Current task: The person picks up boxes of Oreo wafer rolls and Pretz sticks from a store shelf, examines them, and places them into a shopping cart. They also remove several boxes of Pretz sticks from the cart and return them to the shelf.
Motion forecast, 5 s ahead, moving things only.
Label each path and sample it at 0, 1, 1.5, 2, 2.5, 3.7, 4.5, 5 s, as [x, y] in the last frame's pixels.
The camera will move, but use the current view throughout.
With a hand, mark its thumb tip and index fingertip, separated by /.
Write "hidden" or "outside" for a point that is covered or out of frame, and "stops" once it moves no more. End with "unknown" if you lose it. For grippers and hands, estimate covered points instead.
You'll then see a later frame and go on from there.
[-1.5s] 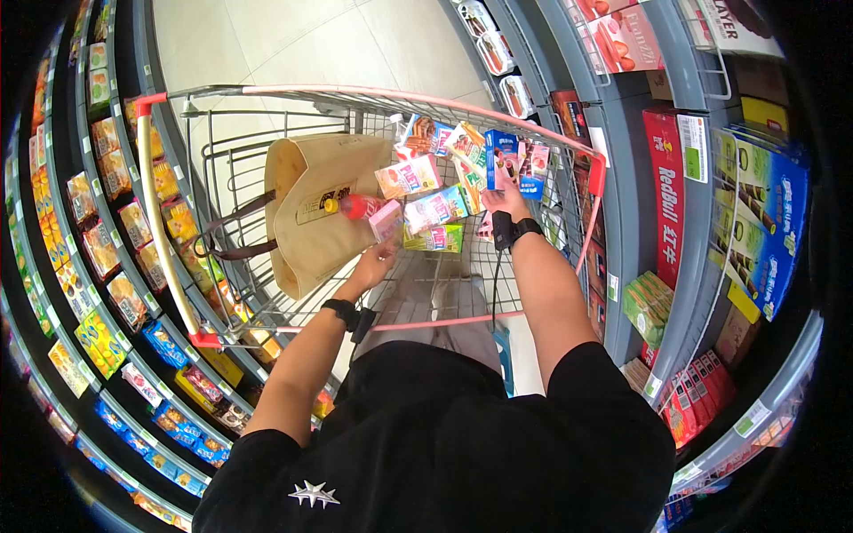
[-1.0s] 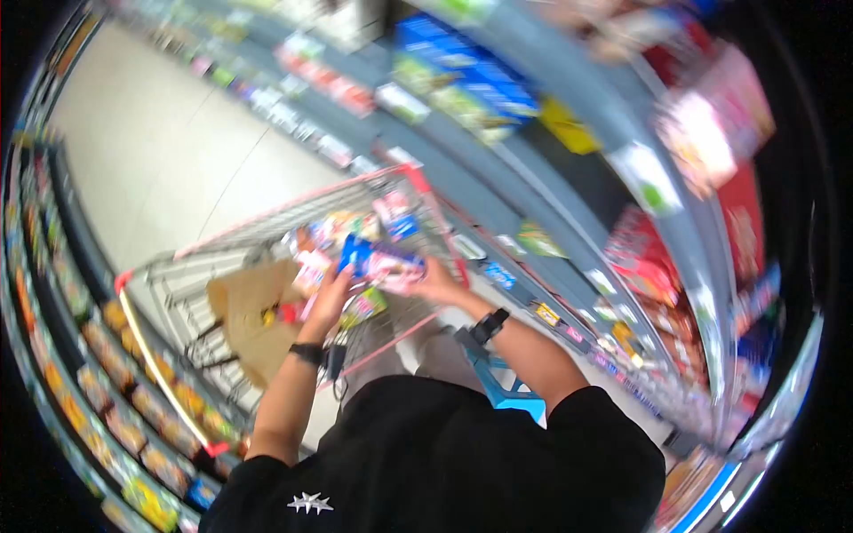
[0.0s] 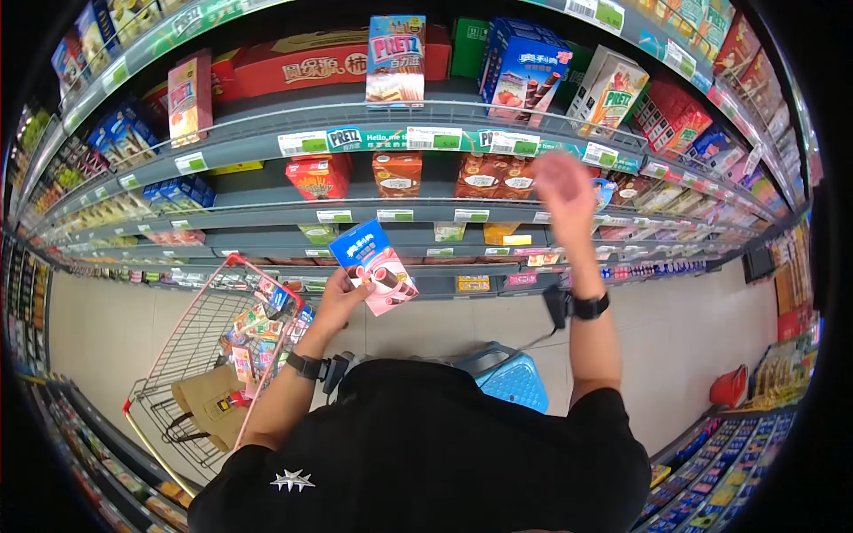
blue and pink Oreo wafer roll box: [373, 268] [311, 283] [266, 302] [281, 277] [341, 281] [357, 310] [353, 312] [359, 384]
stack of three Oreo wafer roll boxes: [524, 73] [498, 61] [462, 52] [459, 52] [402, 295] [406, 273] [392, 284] [404, 369]
left hand: [371, 284]/[369, 267] [287, 286]/[319, 270] [276, 288]/[297, 299] [259, 273]/[295, 274] [312, 266]/[359, 252] [336, 281]/[375, 272] [342, 290]/[372, 282] [363, 327]/[369, 316]
right hand: [538, 180]/[547, 154] [507, 62]/[500, 66] [454, 56]/[475, 50] [458, 78]/[501, 25] [436, 263]/[409, 266] [437, 235]/[403, 238] [417, 253]/[387, 263] [422, 341]/[392, 353]

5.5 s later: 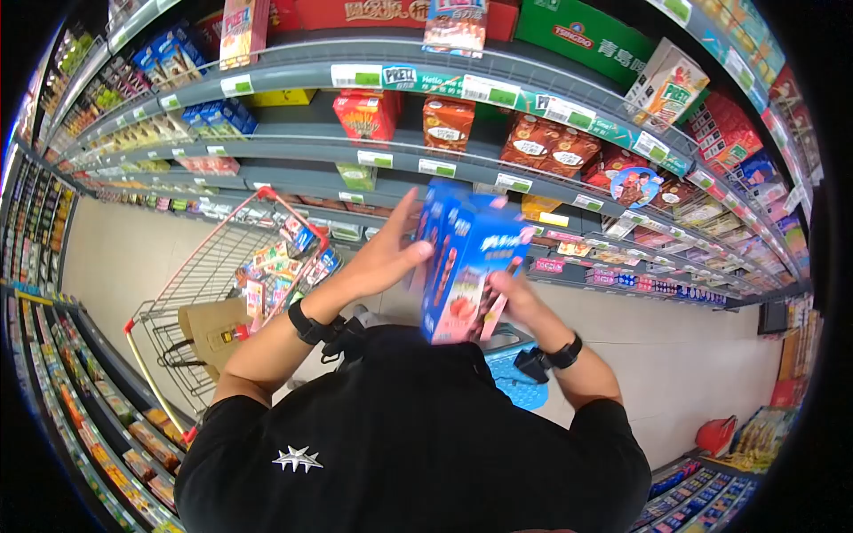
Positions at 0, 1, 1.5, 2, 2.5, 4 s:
blue and pink Oreo wafer roll box: [432, 240] outside hidden hidden hidden hidden
stack of three Oreo wafer roll boxes: [473, 266] [567, 35] [566, 37] [575, 40] [573, 40] [560, 35]
left hand: [433, 250]/[411, 190] [560, 69]/outside outside outside outside/[569, 0] [250, 264]/[246, 268]
right hand: [488, 276]/[470, 259] [573, 69]/[632, 3] [623, 19]/[601, 10] [629, 17]/[593, 7] [631, 16]/[586, 8] [297, 256]/[300, 259]

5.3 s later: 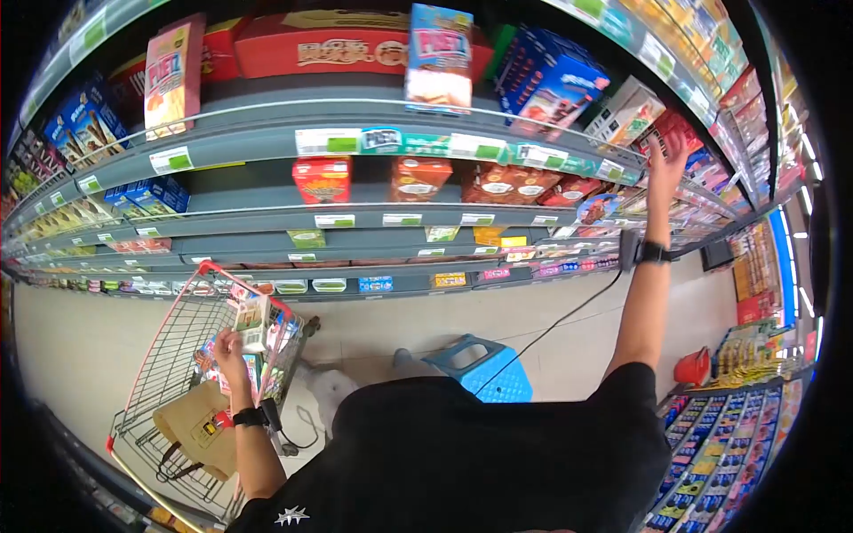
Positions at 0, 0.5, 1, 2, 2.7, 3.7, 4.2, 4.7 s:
white and green Pretz box: [251, 321] [299, 307] [324, 343] [217, 374] [227, 379] [229, 381] [230, 380] [287, 355]
stack of white and green Pretz boxes: [625, 113] [632, 119] [469, 294] [237, 366] [236, 357] [239, 356] [241, 355] [331, 348]
left hand: [236, 340]/[231, 329] [297, 357]/[269, 313] [307, 378]/[314, 327] [198, 354]/[229, 341] [198, 352]/[233, 340] [199, 355]/[235, 341] [197, 356]/[231, 342] [283, 352]/[316, 333]
right hand: [654, 137]/[678, 133] [639, 133]/[642, 118] [517, 295]/[488, 279] [237, 362]/[231, 328] [247, 404]/[219, 348] [246, 402]/[218, 349] [239, 371]/[228, 334] [338, 378]/[316, 350]

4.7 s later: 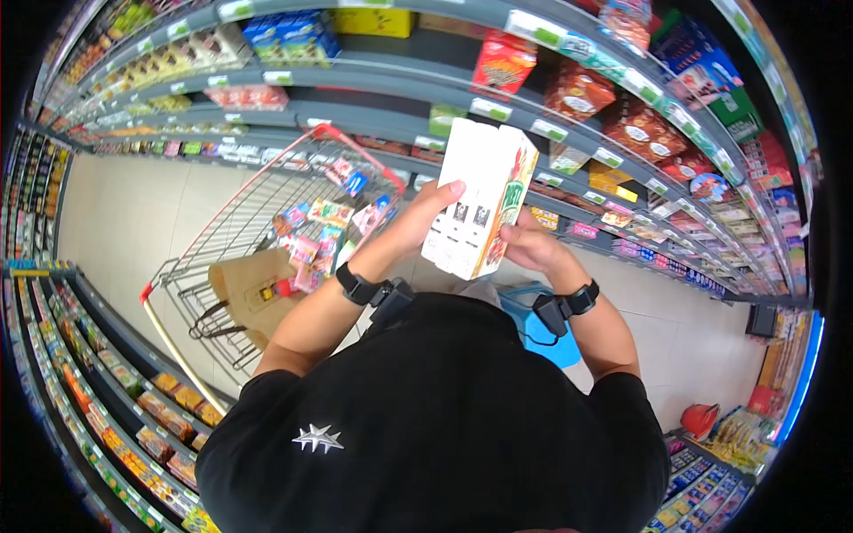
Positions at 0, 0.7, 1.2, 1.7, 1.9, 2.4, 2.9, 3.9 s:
white and green Pretz box: [449, 193] [775, 164] hidden hidden hidden hidden hidden hidden
stack of white and green Pretz boxes: [490, 203] [763, 183] [746, 122] stops
left hand: [459, 182]/[481, 184] [749, 164]/[772, 142] [742, 130]/[729, 95] [756, 115]/[743, 98] [744, 126]/[743, 94] [410, 241]/[407, 236] [319, 232]/[322, 233] [302, 257]/[305, 251]
right hand: [501, 226]/[476, 199] [761, 172]/[780, 161] [752, 134]/[744, 119] [766, 119]/[746, 104] [765, 137]/[767, 133] [568, 218]/[566, 218] [408, 215]/[407, 215] [339, 196]/[353, 169]

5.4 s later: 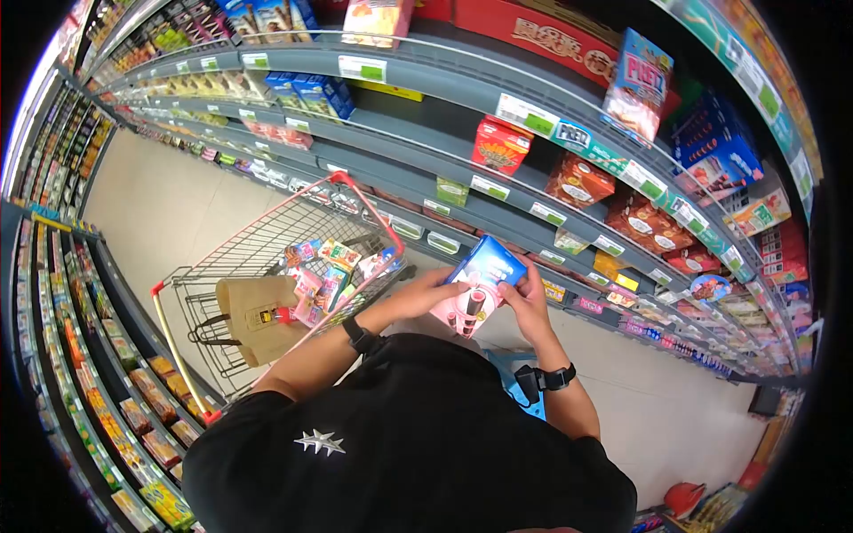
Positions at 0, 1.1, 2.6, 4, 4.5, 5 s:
stack of white and green Pretz boxes: [757, 213] [757, 213] [757, 213] [757, 213] [761, 181] [751, 208]
blue and pink Oreo wafer roll box: [477, 285] [350, 206] [385, 246] [665, 262] [779, 242] [775, 226]
left hand: [468, 285]/[474, 276] [310, 211]/[328, 197] [344, 221]/[362, 207] [670, 284]/[685, 238] [777, 252]/[802, 238] [783, 232]/[797, 219]
right hand: [501, 283]/[512, 256] [349, 215]/[358, 198] [397, 227]/[398, 213] [778, 245]/[801, 244] [772, 212]/[780, 183] [770, 212]/[776, 200]

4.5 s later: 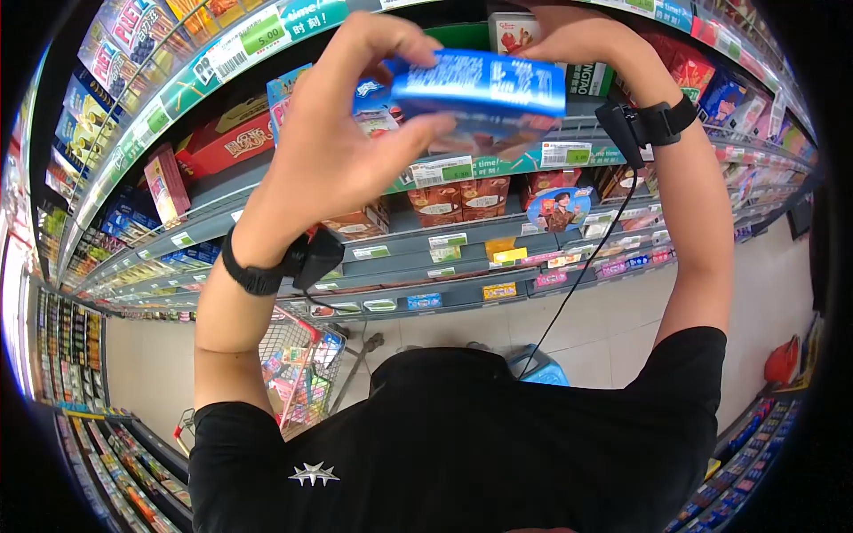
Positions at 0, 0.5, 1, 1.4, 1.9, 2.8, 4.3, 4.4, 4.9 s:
stack of white and green Pretz boxes: [517, 40] [567, 75] [557, 71] [574, 63] stops
blue and pink Oreo wafer roll box: [480, 93] [502, 74] [473, 65] [464, 71] [448, 62] hidden hidden hidden hidden
white and green Pretz box: hidden hidden hidden hidden hidden hidden [274, 344] [271, 340] [283, 329]
left hand: [436, 123]/[419, 54] [484, 72]/[494, 25] [441, 63]/[450, 21] [451, 49]/outside [420, 56]/[402, 17] [279, 235]/[281, 214] [288, 350]/[289, 351] [285, 349]/[286, 349] [281, 342]/[278, 334]
right hand: [514, 59]/[519, 14] [546, 58]/[562, 36] [536, 58]/[535, 7] [492, 48]/[477, 17] [464, 44]/[468, 20] [403, 245]/[382, 246] [344, 344]/[345, 341] [346, 340]/[347, 338] [547, 155]/[571, 132]

